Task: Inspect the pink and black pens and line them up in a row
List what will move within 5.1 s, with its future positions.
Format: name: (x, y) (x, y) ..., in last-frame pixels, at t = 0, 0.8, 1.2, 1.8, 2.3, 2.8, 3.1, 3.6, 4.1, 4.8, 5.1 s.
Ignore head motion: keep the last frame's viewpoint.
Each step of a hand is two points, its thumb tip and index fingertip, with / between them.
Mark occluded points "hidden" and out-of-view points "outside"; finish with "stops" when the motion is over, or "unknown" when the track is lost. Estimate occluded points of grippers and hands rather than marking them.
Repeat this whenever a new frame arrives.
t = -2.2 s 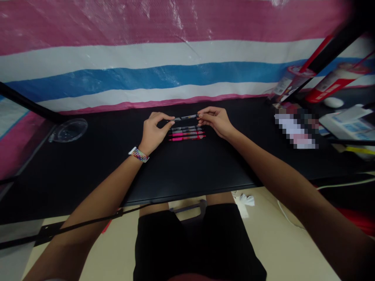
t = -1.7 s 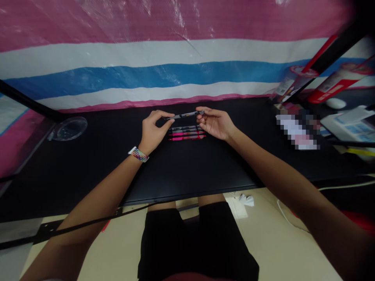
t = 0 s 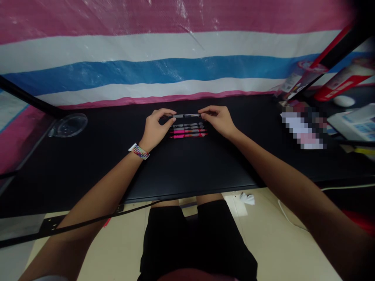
pink pen: (189, 136) (189, 136) (189, 136) (189, 136) (186, 142) (189, 122) (187, 117) (188, 117) (189, 114) stops
left hand: (174, 119)/(176, 115) (173, 123)/(177, 122) (170, 112)/(174, 111) (170, 111)/(173, 116) (173, 113)/(175, 117) (181, 120)/(181, 121) (177, 116)/(177, 116) (174, 112)/(172, 125) (175, 113)/(173, 120) (167, 107)/(166, 126) (167, 106)/(164, 127)
right hand: (200, 114)/(198, 113) (201, 121)/(197, 122) (200, 111)/(198, 108) (188, 129)/(186, 132) (185, 142)/(181, 144) (194, 119)/(194, 118) (196, 117)/(196, 115) (194, 118)/(196, 113) (197, 115)/(198, 110) (200, 112)/(200, 108) (204, 109)/(205, 105)

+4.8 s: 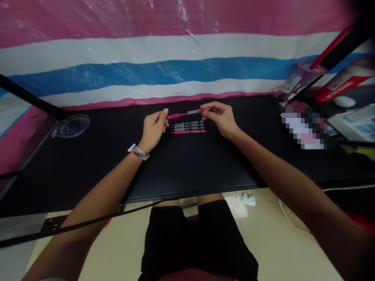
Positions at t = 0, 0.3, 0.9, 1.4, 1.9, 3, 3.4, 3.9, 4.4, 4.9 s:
left hand: (168, 107)/(166, 127) (168, 107)/(164, 127) (178, 116)/(172, 120) (175, 113)/(174, 110) (178, 118)/(179, 116) (180, 116)/(178, 113) (180, 116)/(178, 113) (180, 117)/(178, 114) (179, 117)/(179, 113) (175, 121)/(178, 120)
right hand: (201, 113)/(201, 108) (204, 110)/(205, 105) (198, 116)/(197, 112) (197, 116)/(197, 112) (197, 117)/(196, 113) (205, 107)/(194, 106) (206, 105)/(193, 107) (206, 104)/(193, 107) (200, 109)/(197, 109) (200, 120)/(194, 120)

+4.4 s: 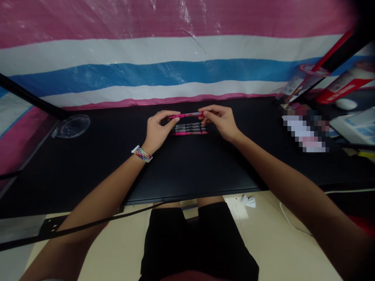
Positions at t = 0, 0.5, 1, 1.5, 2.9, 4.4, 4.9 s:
pink pen: (188, 116) (189, 121) stops
pink pen: (190, 133) (190, 133) (190, 133) (190, 133) (189, 142) (191, 116) (191, 114)
right hand: (202, 111)/(199, 111) (201, 121)/(195, 122) (205, 118)/(196, 116) (204, 119)/(197, 112) (191, 143)/(185, 144) (202, 116)/(202, 113) (203, 113)/(203, 111)

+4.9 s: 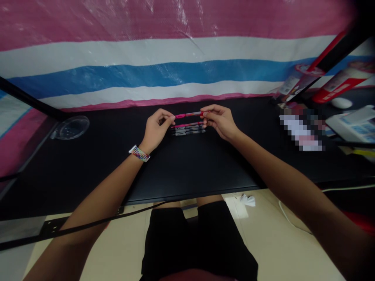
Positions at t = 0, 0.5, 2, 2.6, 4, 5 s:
left hand: (176, 114)/(173, 119) (168, 109)/(168, 126) (174, 115)/(175, 115) (173, 114)/(175, 116) (177, 118)/(176, 116) (178, 119)/(177, 117)
right hand: (202, 113)/(202, 111) (203, 112)/(204, 110) (202, 115)/(201, 112) (201, 116)/(200, 113) (207, 107)/(197, 108) (210, 103)/(197, 105)

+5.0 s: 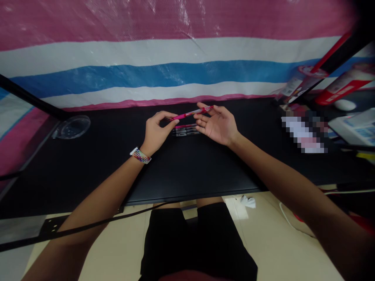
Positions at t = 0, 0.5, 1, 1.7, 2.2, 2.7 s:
pink pen: (190, 113) (191, 113) (190, 118) (189, 123) stops
left hand: (179, 120)/(178, 117) (178, 120)/(178, 118) (177, 121)/(177, 121) (177, 123)/(178, 123) (177, 123)/(179, 122) (168, 113)/(177, 108)
right hand: (211, 104)/(198, 105) (209, 105)/(199, 107) (201, 115)/(198, 113) (203, 122)/(197, 123) (204, 121)/(197, 122) (205, 113)/(199, 108)

